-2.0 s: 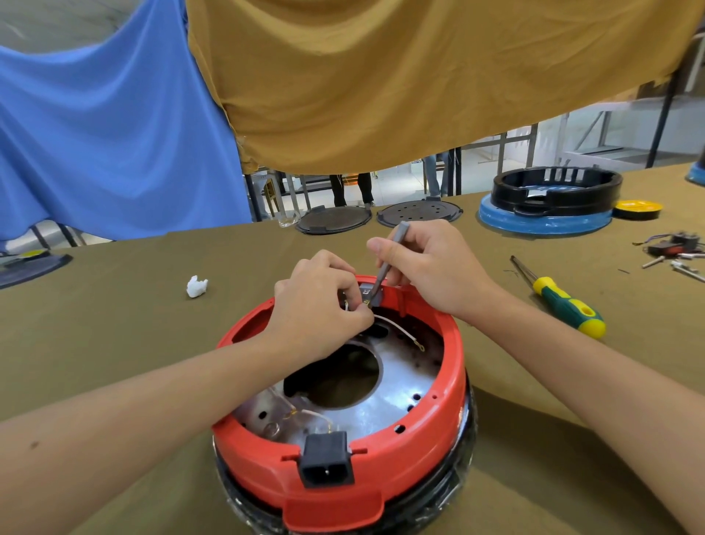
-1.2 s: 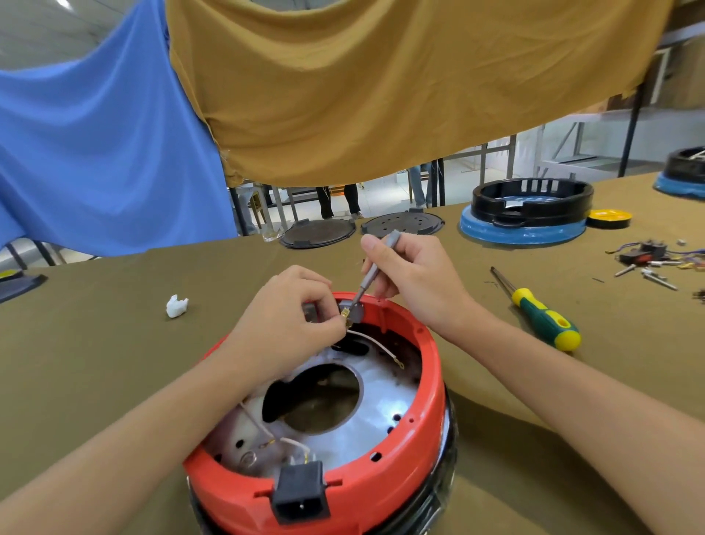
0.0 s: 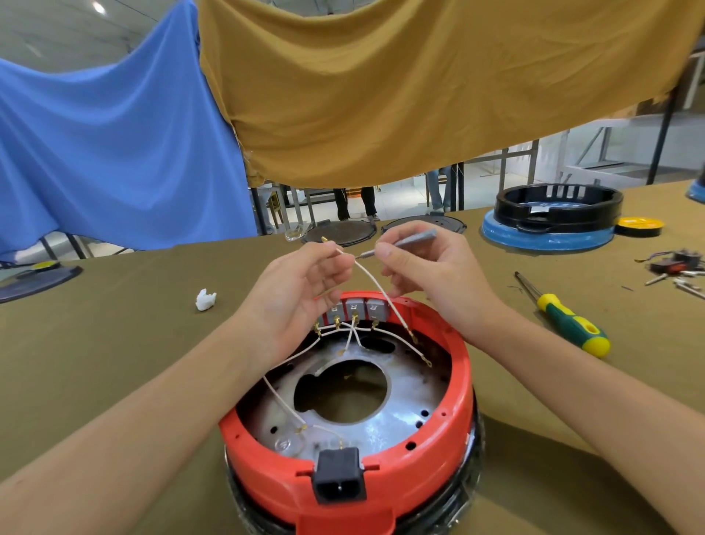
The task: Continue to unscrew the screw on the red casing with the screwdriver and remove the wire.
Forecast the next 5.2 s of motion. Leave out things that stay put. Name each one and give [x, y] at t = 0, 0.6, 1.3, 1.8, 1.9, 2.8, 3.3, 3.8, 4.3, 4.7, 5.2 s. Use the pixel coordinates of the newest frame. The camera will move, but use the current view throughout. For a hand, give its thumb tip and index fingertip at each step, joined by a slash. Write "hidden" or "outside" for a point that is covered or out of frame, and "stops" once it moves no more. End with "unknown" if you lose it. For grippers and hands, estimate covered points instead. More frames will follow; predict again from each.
red round casing: [347, 421] [347, 421] [347, 421] [346, 424] [344, 428] [332, 438] stops
slim gray screwdriver: [398, 244] [400, 246] [476, 266] [405, 255] [399, 262] [378, 289] [378, 291] [378, 290] [380, 290] [382, 285] [377, 290]
long white wire with brass terminals: [378, 287] [402, 284] [454, 310] [450, 315] [450, 315] hidden hidden hidden hidden hidden hidden
left hand: [338, 245]/[345, 254] [351, 253]/[356, 254] [355, 302]/[356, 291] [343, 308]/[358, 295] [344, 309]/[360, 297] [346, 357]/[357, 334] [359, 369]/[334, 353] [346, 346]/[334, 357] [355, 336]/[350, 350] stops
right hand: [379, 252]/[380, 250] [380, 261]/[380, 248] [460, 277]/[463, 276] [402, 241]/[399, 256] [394, 249]/[392, 266] [361, 288]/[369, 298] [362, 285]/[374, 295] [363, 284]/[375, 296] [364, 284]/[376, 296] [368, 277]/[377, 291] [362, 284]/[372, 296]

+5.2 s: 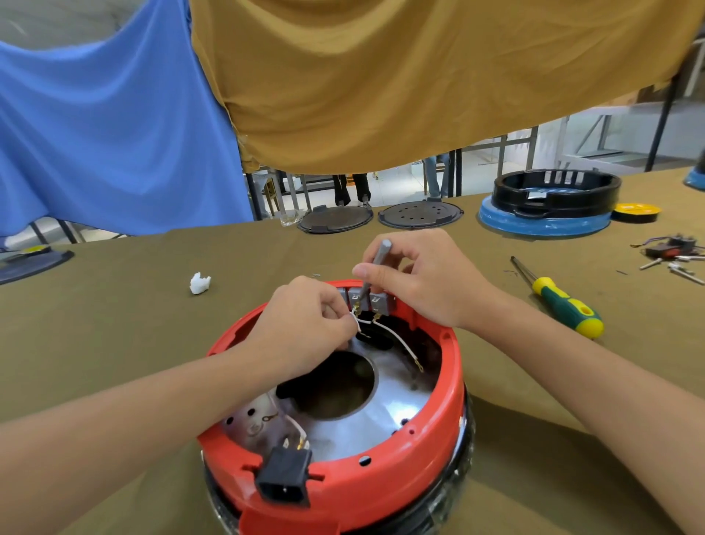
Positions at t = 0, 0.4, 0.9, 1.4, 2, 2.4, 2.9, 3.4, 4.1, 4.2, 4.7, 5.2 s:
slim gray screwdriver: [372, 271] [376, 268] [377, 264] [376, 266] [376, 267] [379, 266] [375, 268] [378, 266] [380, 265] [380, 265] [378, 269] [383, 254]
short white wire with brass terminals: [352, 315] [353, 315] [352, 314] [352, 314] [352, 314] [352, 314] [351, 315] [352, 315] [351, 315] [352, 316] [351, 324] [322, 296]
left hand: [348, 321]/[348, 330] [347, 321]/[347, 332] [346, 322]/[348, 334] [346, 324]/[348, 335] [348, 322]/[349, 335] [347, 324]/[350, 336] [347, 324]/[350, 336] [346, 327]/[350, 338] [346, 327]/[349, 339] [347, 327]/[349, 340] [340, 335]/[342, 347] [316, 305]/[309, 316]
right hand: [357, 265]/[367, 277] [364, 256]/[371, 270] [363, 254]/[372, 268] [363, 255]/[371, 269] [361, 261]/[370, 274] [366, 255]/[372, 270] [361, 260]/[370, 273] [366, 252]/[372, 268] [365, 250]/[374, 268] [366, 251]/[373, 267] [364, 251]/[373, 270] [375, 238]/[371, 254]

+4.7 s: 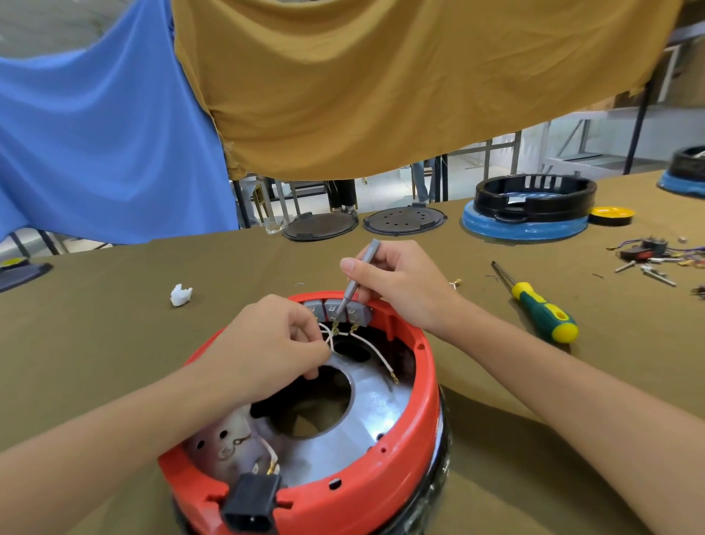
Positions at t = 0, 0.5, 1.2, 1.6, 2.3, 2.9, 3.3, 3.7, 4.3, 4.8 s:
slim gray screwdriver: [357, 279] [360, 264] [365, 248] [367, 246] [377, 234] [377, 230] [424, 219] [448, 224] [449, 239] [407, 232]
short white wire with brass terminals: [329, 335] [294, 309] [324, 276] [327, 267] [326, 262] [324, 261] [373, 241] [410, 251] [425, 284] [425, 284]
left hand: [319, 347]/[320, 359] [292, 318]/[285, 329] [324, 282]/[326, 286] [322, 270]/[327, 280] [314, 275]/[316, 285] [312, 274]/[310, 284] [306, 262]/[309, 265] [312, 297]/[320, 291] [313, 298]/[319, 292] [272, 315]/[287, 291]
right hand: [342, 261]/[352, 279] [352, 248]/[349, 264] [343, 274]/[352, 252] [352, 264]/[361, 242] [363, 247]/[373, 228] [358, 253]/[373, 228] [399, 237]/[416, 219] [428, 228]/[436, 226] [422, 241]/[430, 241] [403, 217]/[388, 235]

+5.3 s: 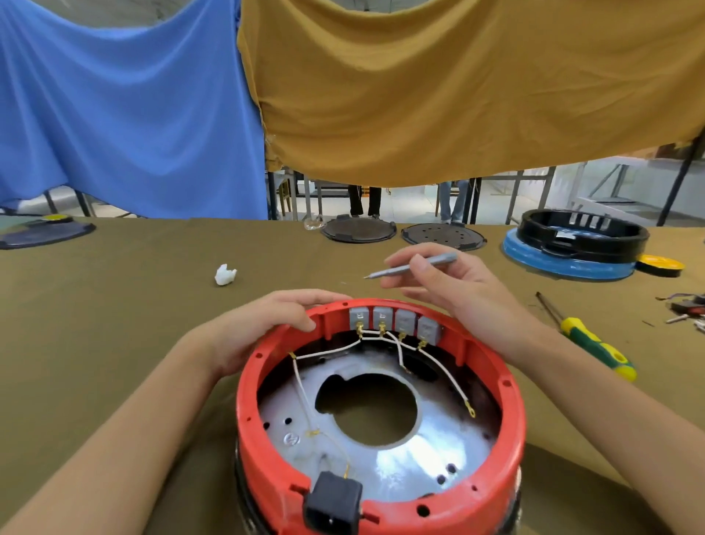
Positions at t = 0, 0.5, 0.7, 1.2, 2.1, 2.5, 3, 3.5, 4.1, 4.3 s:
red round casing: [380, 435] [384, 423] [378, 420] [377, 428] stops
slim gray screwdriver: [411, 266] [423, 267] [433, 264] [422, 273] [425, 277] [425, 282] [419, 289] stops
left hand: [313, 331]/[350, 307] [312, 322]/[328, 304] [320, 321]/[324, 304] [345, 323]/[355, 304] [387, 339]/[386, 308] [400, 335]/[391, 324] [400, 329]/[383, 323] [403, 329]/[384, 332] stops
right hand: [412, 260]/[391, 268] [422, 251]/[402, 273] [433, 239]/[414, 270] [410, 267]/[410, 278] [411, 267]/[412, 283] [412, 272]/[420, 285] [405, 279]/[412, 295] [403, 277]/[410, 292] [396, 284]/[403, 297] [404, 272]/[411, 290]

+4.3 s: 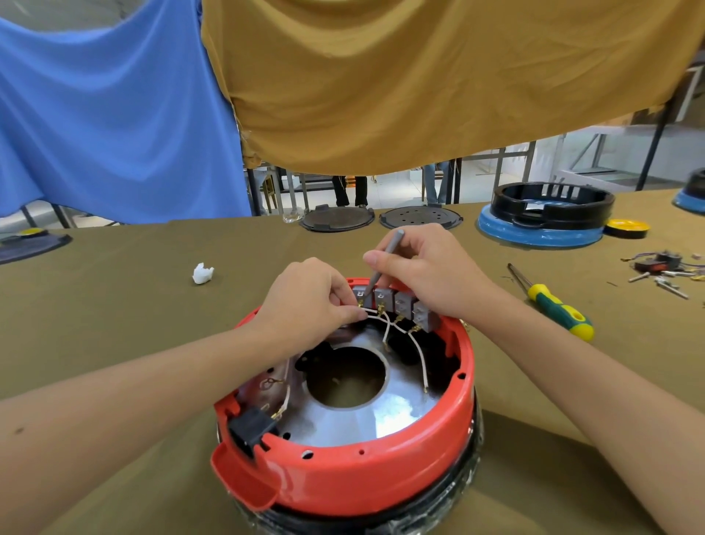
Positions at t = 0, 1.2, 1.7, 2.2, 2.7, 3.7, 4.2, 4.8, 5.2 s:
slim gray screwdriver: [381, 265] [382, 265] [379, 270] [384, 265] [385, 263] [387, 262] [402, 257] [395, 268] [391, 275]
left hand: [369, 309]/[357, 314] [369, 309]/[358, 313] [370, 309]/[357, 314] [369, 311]/[357, 316] [369, 311]/[356, 314] [364, 312]/[351, 317] [365, 319]/[366, 277] [367, 324]/[366, 317] [371, 322]/[368, 317]
right hand: [367, 253]/[375, 270] [366, 255]/[373, 270] [361, 261]/[371, 274] [369, 250]/[377, 267] [370, 248]/[378, 266] [370, 246]/[377, 264] [387, 236]/[395, 260] [379, 250]/[391, 272] [370, 265]/[383, 282]

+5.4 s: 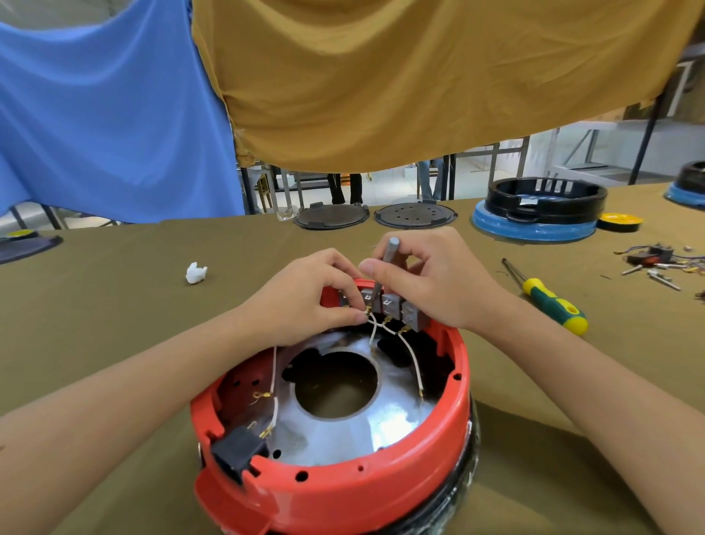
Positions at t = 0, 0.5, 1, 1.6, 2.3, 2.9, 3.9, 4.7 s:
slim gray screwdriver: [383, 270] [386, 267] [386, 268] [387, 265] [389, 266] [390, 269] [383, 230] [453, 223]
bent white wire with brass terminals: [374, 324] [373, 325] [373, 325] [375, 327] [374, 328] [371, 334] [387, 277] [447, 263]
left hand: [366, 318]/[363, 313] [368, 315]/[363, 314] [367, 314]/[361, 316] [369, 318]/[364, 318] [368, 320]/[364, 320] [366, 322]/[364, 321] [353, 265]/[357, 266] [347, 282]/[363, 278]
right hand: [362, 261]/[376, 277] [368, 250]/[381, 270] [368, 253]/[377, 271] [371, 247]/[381, 266] [375, 247]/[385, 268] [374, 249]/[383, 271] [373, 258]/[394, 248] [444, 251]/[452, 236]

